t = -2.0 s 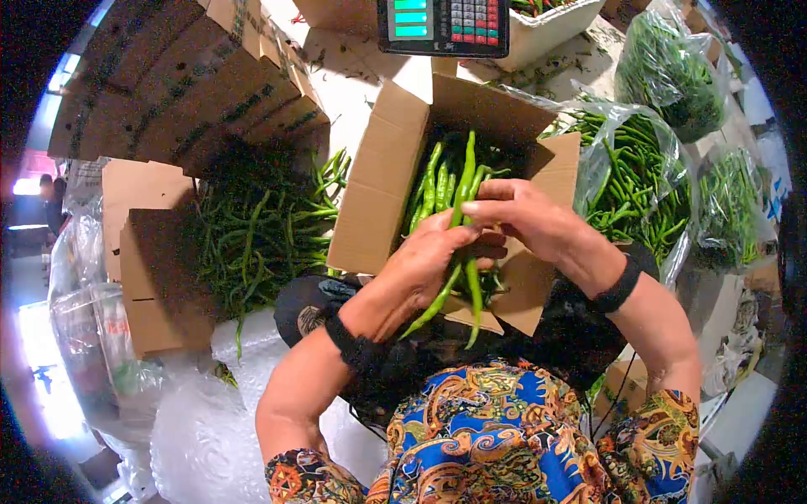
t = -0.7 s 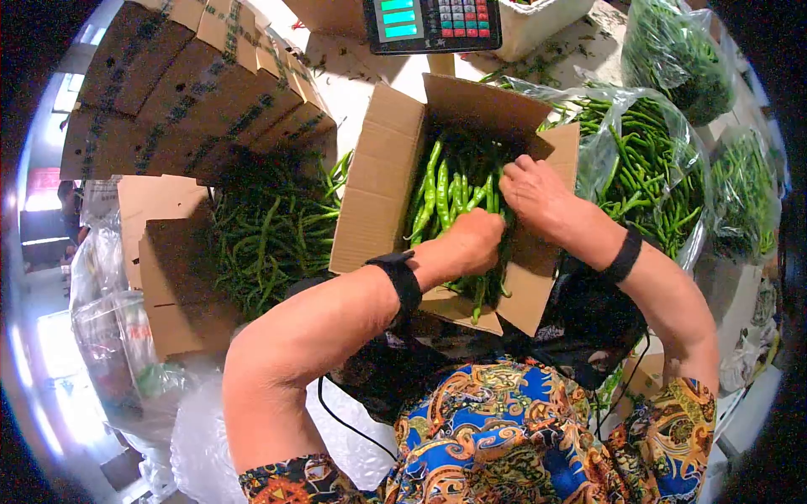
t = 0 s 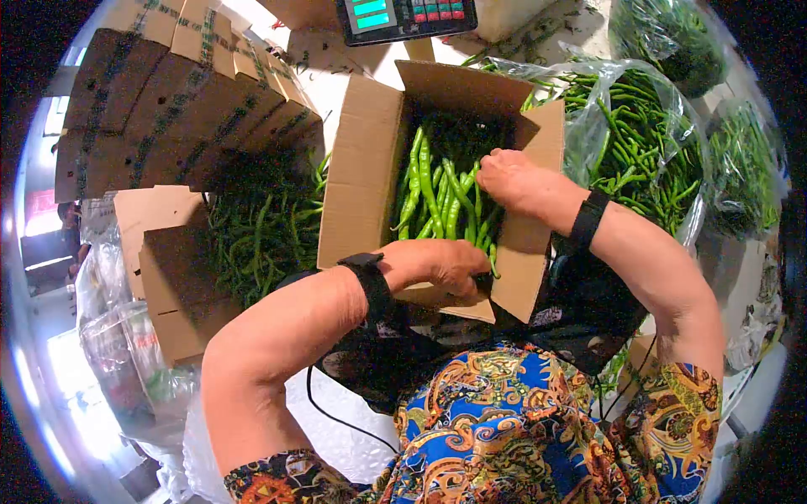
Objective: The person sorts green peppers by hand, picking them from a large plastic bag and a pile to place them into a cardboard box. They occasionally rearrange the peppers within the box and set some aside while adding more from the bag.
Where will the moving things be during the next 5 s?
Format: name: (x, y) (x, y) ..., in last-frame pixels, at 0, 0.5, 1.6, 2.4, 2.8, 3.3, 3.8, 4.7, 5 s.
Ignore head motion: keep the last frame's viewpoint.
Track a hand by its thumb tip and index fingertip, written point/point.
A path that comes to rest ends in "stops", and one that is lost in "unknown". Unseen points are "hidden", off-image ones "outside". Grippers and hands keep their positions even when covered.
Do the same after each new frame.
bunch of long green peppers: hidden hidden (638, 230) (635, 229) (653, 231) (722, 206) (753, 246) (630, 223) (610, 204)
curled green pepper: hidden hidden hidden hidden hidden hidden (708, 279) (452, 151) hidden
wavy green pepper: hidden hidden hidden hidden hidden hidden (739, 182) (544, 151) (534, 142)
long light green pepper: hidden hidden hidden hidden hidden hidden hidden (626, 107) (602, 112)
left hand: (471, 299)/(477, 289) (453, 193)/(440, 170) (488, 281)/(499, 251) (522, 293)/(528, 262) (523, 318)/(530, 284) (565, 327)/(570, 296) (683, 321)/(689, 277) (441, 190)/(430, 177) (506, 169)/(491, 165)
right hand: (497, 189)/(496, 187) (546, 194)/(542, 175) (650, 248)/(650, 235) (649, 260)/(653, 234) (666, 259)/(671, 234) (714, 228)/(717, 204) (755, 255)/(742, 215) (645, 248)/(595, 194) (622, 230)/(583, 191)

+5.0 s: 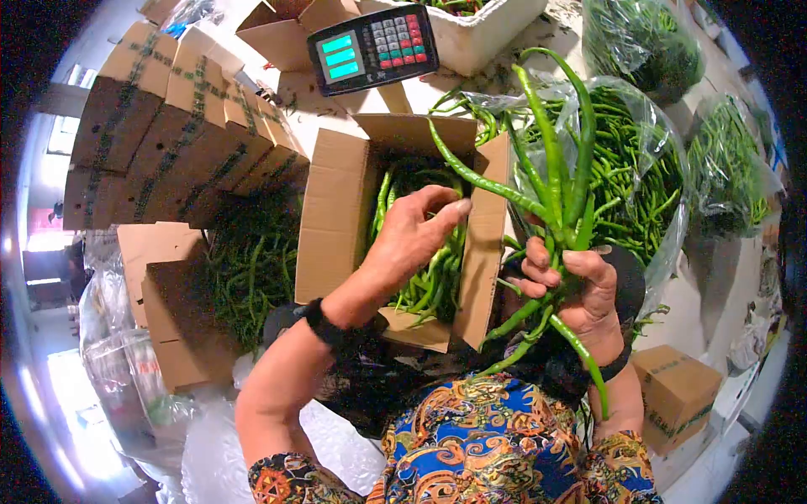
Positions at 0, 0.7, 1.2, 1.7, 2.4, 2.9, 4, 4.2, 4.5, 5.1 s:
bunch of long green peppers: (564, 233) (542, 237) (523, 254) (507, 264) (514, 262) (549, 254) (492, 345) (508, 337) (530, 332) (609, 320)
wavy green pepper: (485, 184) (407, 215) (429, 266) hidden hidden hidden hidden hidden hidden hidden
long light green pepper: (550, 145) (521, 168) (480, 165) (449, 176) (373, 223) (355, 251) (418, 227) (427, 244) (428, 255) (428, 255)
left hand: (466, 210)/(457, 206) (400, 210)/(423, 202) (440, 219)/(438, 211) (455, 202)/(459, 197) (352, 200)/(362, 187) (324, 201)/(336, 186) (423, 221)/(402, 196) (424, 225)/(404, 211) (427, 305)/(430, 296) (457, 321)/(452, 319)
right hand: (575, 257)/(537, 224) (554, 249)/(510, 225) (537, 274)/(484, 243) (512, 293)/(474, 265) (509, 265)/(479, 268) (564, 235)/(538, 239) (484, 377)/(462, 349) (498, 372)/(480, 354) (518, 362)/(508, 345) (619, 341)/(592, 311)

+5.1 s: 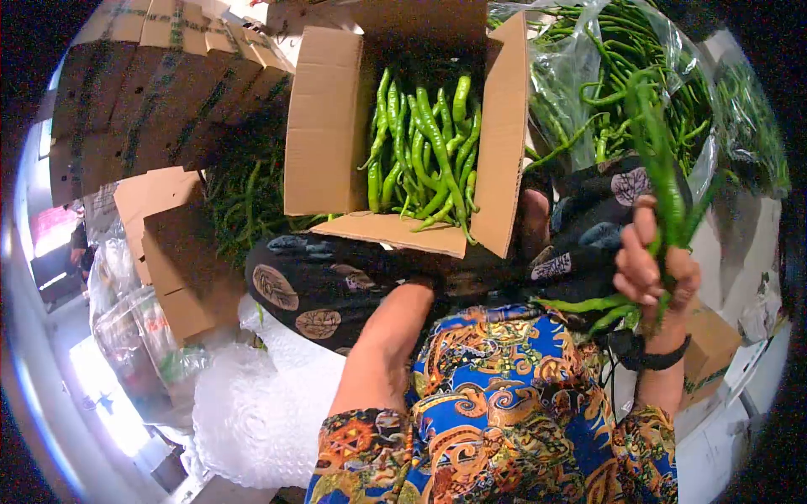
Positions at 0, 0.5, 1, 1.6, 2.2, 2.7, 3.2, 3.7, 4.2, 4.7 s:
bunch of long green peppers: (668, 227) (691, 245) (677, 235) (625, 240) (594, 228) (569, 247) (559, 256) (550, 264) (576, 244) (571, 209)
thin green pepper: hidden hidden (542, 234) (623, 267) (175, 230) hidden hidden hidden hidden hidden
small dark green pepper: hidden hidden hidden hidden hidden hidden hidden (521, 296) (117, 257) hidden
hook-tipped green pepper: hidden hidden hidden hidden hidden (551, 294) (514, 240) (492, 249) (533, 231) (380, 206)
pale green pepper: hidden hidden hidden hidden hidden hidden hidden hidden (555, 213) (541, 182)
slender green pepper: hidden hidden hidden hidden hidden hidden (570, 167) (565, 170) (557, 146) (556, 148)
left hand: (472, 237)/(467, 235) (491, 214)/(485, 213) (524, 265)/(521, 264) (555, 338)/(573, 312) (220, 314)/(226, 270) (500, 266)/(526, 238) (513, 315)/(547, 309) (496, 330)/(525, 322) (165, 305)/(151, 281) (375, 176)/(396, 158)
right hand: (680, 257)/(643, 216) (690, 230)/(665, 216) (670, 256)/(652, 212) (626, 286)/(601, 223) (591, 250)/(561, 236) (568, 307)/(538, 282) (555, 341)/(533, 293) (550, 343)/(538, 315) (562, 293)/(530, 273) (547, 228)/(519, 201)

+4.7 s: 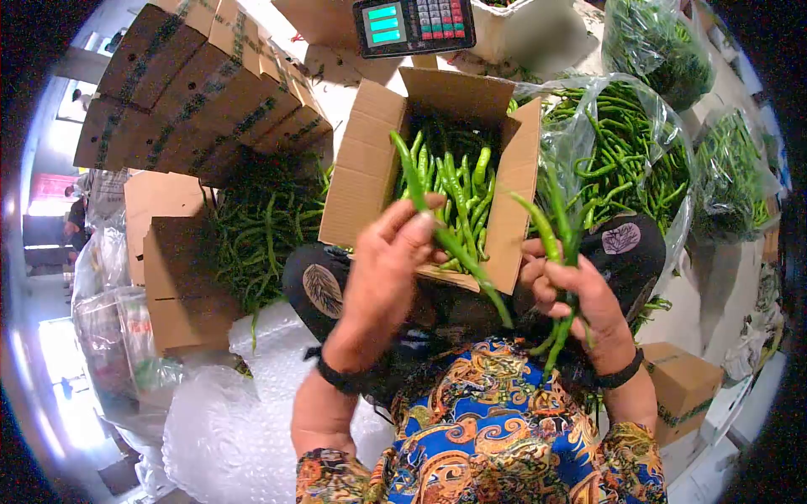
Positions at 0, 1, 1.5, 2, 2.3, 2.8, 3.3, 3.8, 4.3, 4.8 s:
bunch of long green peppers: (565, 258) (522, 205) (512, 198) (492, 213) (484, 236) (471, 213) (469, 200) stops
hook-tipped green pepper: (441, 233) (407, 186) (412, 155) (412, 155) (412, 155) (412, 155) (412, 155) hidden hidden hidden
pale green pepper: (546, 233) (509, 171) (468, 149) (225, 135) hidden hidden hidden hidden hidden hidden
slender green pepper: (559, 208) (522, 141) (513, 130) (489, 136) (443, 131) hidden hidden hidden hidden hidden
left hand: (430, 214)/(443, 204) (407, 172)/(411, 170) (484, 186)/(486, 180) (295, 137)/(282, 122) (454, 160)/(458, 161) (461, 208)/(456, 201) (480, 209)/(472, 195) (441, 178)/(431, 163) (437, 192)/(433, 180) (463, 237)/(456, 222)
right hand: (550, 266)/(527, 249) (517, 183)/(489, 160) (499, 169)/(475, 156) (475, 207)/(449, 195) (469, 202)/(447, 209) (487, 166)/(469, 166) (476, 177)/(460, 172) (608, 244)/(587, 219) (642, 241)/(644, 234) (648, 275)/(653, 251)

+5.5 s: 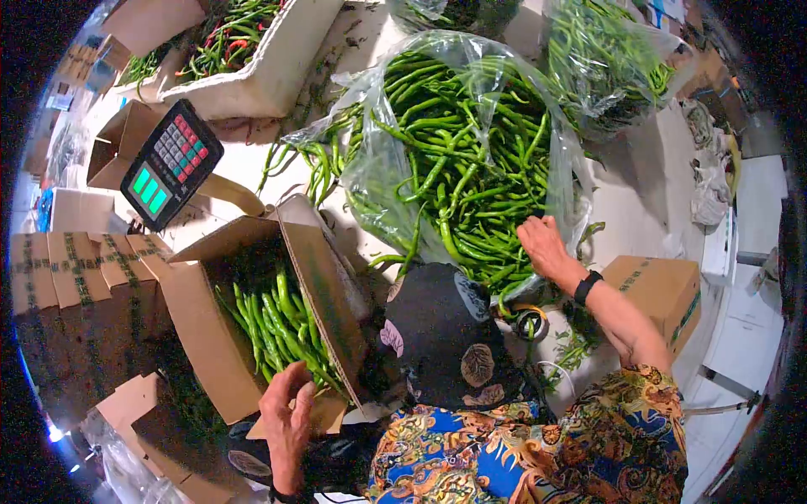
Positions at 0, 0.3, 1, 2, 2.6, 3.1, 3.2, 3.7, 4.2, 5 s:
handful of green peppers: (511, 233) (513, 229) (524, 237) (524, 167) outside (298, 479) (291, 467) (258, 424) (245, 407) (233, 409)
curved green pepper: hidden hidden hidden hidden hidden (307, 413) (287, 410) (243, 336) (209, 363) hidden
dark green pepper: hidden hidden hidden hidden hidden hidden hidden hidden (291, 386) (226, 348)
left hand: (310, 388)/(301, 368) (316, 387)/(307, 369) (329, 387)/(319, 366) (402, 428)/(399, 402) (329, 477)/(283, 427) (331, 414)/(331, 398) (312, 419)/(317, 406) (254, 358)/(256, 356) (292, 403)/(288, 393) (230, 373)/(233, 371)
right hand: (533, 243)/(524, 234) (538, 239)/(525, 218) (538, 239)/(533, 219) (509, 118)/(497, 107) (406, 353)/(383, 299) (335, 403)/(318, 384) (334, 397)/(317, 373) (309, 356)/(295, 328) (288, 361)/(269, 323) (277, 361)/(267, 332)

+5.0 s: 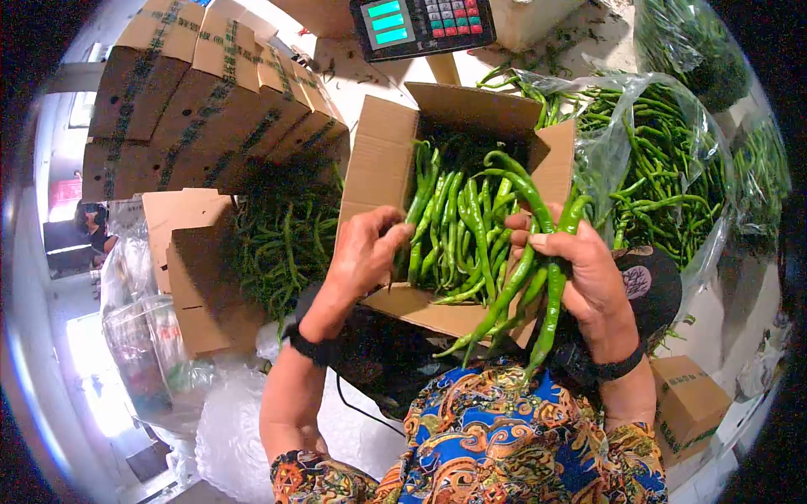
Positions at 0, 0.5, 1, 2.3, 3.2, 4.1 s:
handful of green peppers: (542, 252) (540, 248) (539, 242) (514, 251) (500, 220) (518, 193)
dark green pepper: (420, 199) (432, 187) hidden hidden hidden hidden
wrinkled green pepper: hidden (492, 232) (441, 192) (430, 209) (430, 209) hidden
pointed green pepper: hidden hidden hidden hidden (466, 259) (447, 187)
left hand: (406, 226)/(402, 227) (473, 272)/(463, 257) (442, 215)/(430, 199) (506, 252)/(519, 219) (475, 291)/(470, 267) (441, 211)/(437, 219)
right hand: (539, 238)/(524, 207) (522, 250)/(511, 213) (540, 220)/(531, 184) (535, 189)/(500, 189) (485, 182)/(476, 169) (519, 184)/(512, 167)

